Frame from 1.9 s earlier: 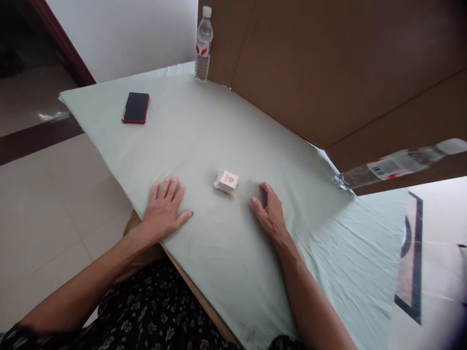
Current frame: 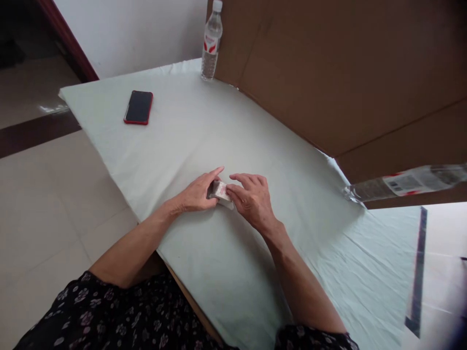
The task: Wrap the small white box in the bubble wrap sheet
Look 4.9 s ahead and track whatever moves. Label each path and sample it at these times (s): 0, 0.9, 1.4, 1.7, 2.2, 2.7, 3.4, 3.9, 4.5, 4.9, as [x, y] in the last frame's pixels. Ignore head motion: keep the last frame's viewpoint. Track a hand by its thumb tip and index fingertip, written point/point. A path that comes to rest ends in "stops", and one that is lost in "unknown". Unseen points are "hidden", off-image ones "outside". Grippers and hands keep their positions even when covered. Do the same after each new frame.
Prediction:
small white box with red logo: [223, 193] [229, 206] [223, 204] [225, 200] [220, 190] [219, 186] [219, 186] [266, 195] [273, 207] [273, 207]
bubble wrap sheet: [222, 193] [230, 196] [220, 181] [222, 180] [226, 178] [222, 173] [218, 183] stops
left hand: [215, 200]/[224, 168] [224, 194]/[230, 179] [216, 170]/[214, 177] [210, 165]/[209, 172] [205, 177]/[203, 173] [190, 161]/[187, 154] [201, 181]/[206, 178] [209, 203]/[217, 171] [216, 211]/[217, 172] [211, 209]/[214, 172]
right hand: [229, 189]/[225, 192] [246, 157]/[241, 165] [218, 180]/[229, 172] [237, 166]/[236, 177] [237, 168]/[237, 175] [254, 164]/[257, 164] [223, 223]/[218, 215] [259, 202]/[264, 186] [211, 208]/[221, 179] [217, 215]/[224, 181]

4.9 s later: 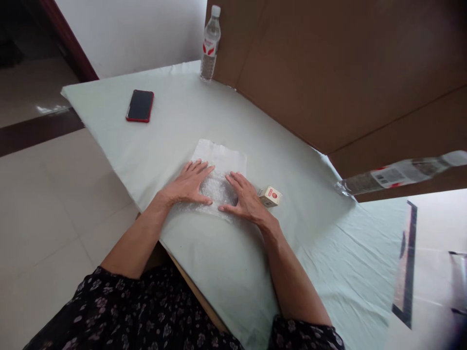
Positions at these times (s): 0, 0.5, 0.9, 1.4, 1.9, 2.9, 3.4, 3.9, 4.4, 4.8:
small white box with red logo: [271, 197] [271, 197] [269, 195] [216, 180] [217, 181] [219, 182] [217, 184] [214, 196] [212, 197] hidden
left hand: [211, 203]/[214, 167] [203, 178]/[205, 157] [197, 171]/[200, 160] [203, 189]/[207, 165] [201, 189]/[207, 165] [211, 196]/[214, 177] [214, 177]/[212, 179] [213, 188]/[209, 191] [214, 189]/[209, 191] [195, 187]/[198, 174]
right hand: [217, 208]/[222, 176] [270, 190]/[272, 174] [265, 198]/[266, 188] [218, 188]/[214, 171] [213, 188]/[211, 172] [226, 188]/[223, 190] [222, 179]/[223, 183] [221, 191]/[219, 193] [220, 199]/[213, 200] [209, 202]/[204, 196]

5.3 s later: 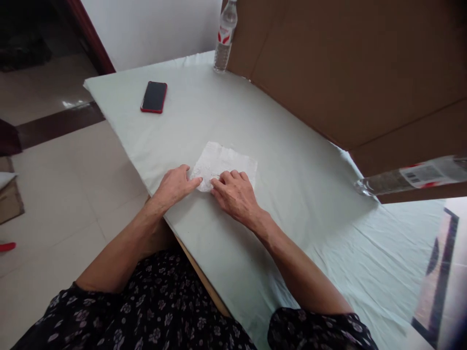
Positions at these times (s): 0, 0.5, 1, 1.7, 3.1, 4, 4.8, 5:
small white box with red logo: hidden hidden [227, 187] [229, 190] hidden hidden [223, 199] [222, 200]
bubble wrap sheet: [225, 168] [233, 167] [237, 177] [234, 177] [229, 172] [226, 171] [223, 198] [222, 199]
left hand: [199, 179]/[190, 171] [210, 178]/[211, 176] [217, 185]/[217, 195] [223, 189]/[225, 192] [224, 188]/[233, 178] [224, 189]/[231, 187] [216, 192]/[219, 187] [211, 200]/[221, 189]
right hand: [213, 188]/[214, 187] [213, 187]/[213, 174] [255, 194]/[254, 188] [237, 186]/[253, 170] [235, 176]/[236, 162] [228, 161]/[235, 166] [229, 199]/[222, 192] [228, 200]/[221, 193]

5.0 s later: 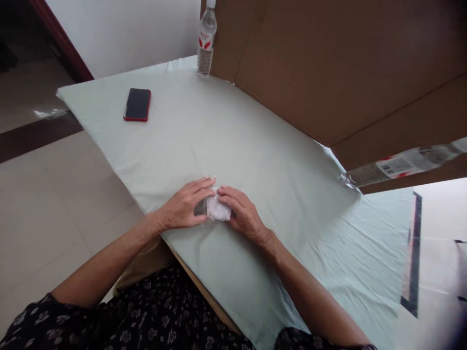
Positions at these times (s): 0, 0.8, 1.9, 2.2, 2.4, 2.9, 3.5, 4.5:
small white box with red logo: [217, 208] [214, 199] [213, 196] [216, 194] [216, 193] [216, 192] [213, 193] [226, 181]
bubble wrap sheet: [217, 207] [216, 193] [213, 192] [215, 190] [215, 190] [215, 189] [213, 193] [225, 181]
left hand: [206, 209]/[216, 197] [217, 197]/[221, 185] [215, 189]/[211, 170] [213, 191]/[211, 170] [214, 191]/[211, 168] [215, 190]/[212, 167] [209, 185]/[214, 170] [200, 176]/[200, 162]
right hand: [224, 208]/[216, 201] [221, 195]/[218, 187] [220, 189]/[217, 178] [221, 181]/[218, 175] [218, 173]/[216, 171] [215, 170]/[218, 173] [216, 187]/[211, 189] [220, 191]/[231, 165]

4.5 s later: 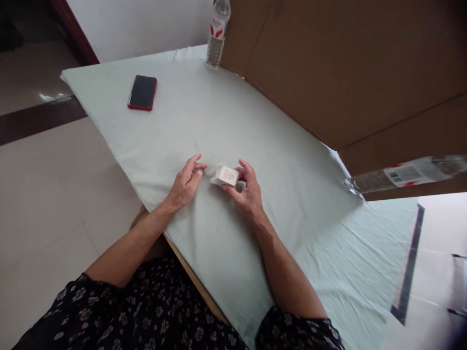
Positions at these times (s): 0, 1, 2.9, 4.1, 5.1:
small white box with red logo: [228, 177] [226, 178] [226, 178] [227, 187] [219, 196]
bubble wrap sheet: [226, 177] [225, 178] [225, 178] [228, 181] [220, 188]
left hand: [201, 170]/[202, 156] [163, 197]/[146, 174] [201, 169]/[204, 165] [222, 187]/[225, 159] [220, 167]/[224, 167]
right hand: [221, 187]/[234, 160] [270, 171]/[257, 164] unknown

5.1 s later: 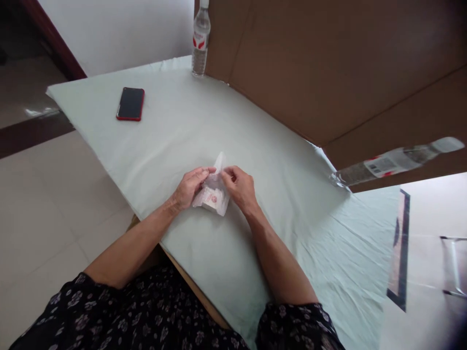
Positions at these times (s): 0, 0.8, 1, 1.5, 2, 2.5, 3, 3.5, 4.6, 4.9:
small white box with red logo: [212, 199] [212, 194] [215, 192] [215, 190] [215, 190] [270, 189] [274, 193] [274, 193] [215, 189] [216, 190]
bubble wrap sheet: [213, 192] [219, 178] [216, 175] [214, 175] [214, 190] [213, 190] [213, 188] stops
left hand: [210, 171]/[215, 171] [208, 179]/[206, 171] [192, 166]/[193, 164] [201, 171]/[205, 162] [195, 203]/[193, 204] [198, 213]/[200, 195] [200, 214]/[203, 193] [201, 208]/[205, 198] [202, 219]/[202, 206] [196, 223]/[202, 215]
right hand: [221, 174]/[224, 175] [229, 167]/[225, 168] [236, 165]/[238, 170] [228, 181]/[230, 168] [229, 205]/[225, 201] [265, 192]/[271, 180] [220, 215]/[223, 193] [266, 195]/[276, 181] [214, 197]/[215, 180] [217, 216]/[219, 193]

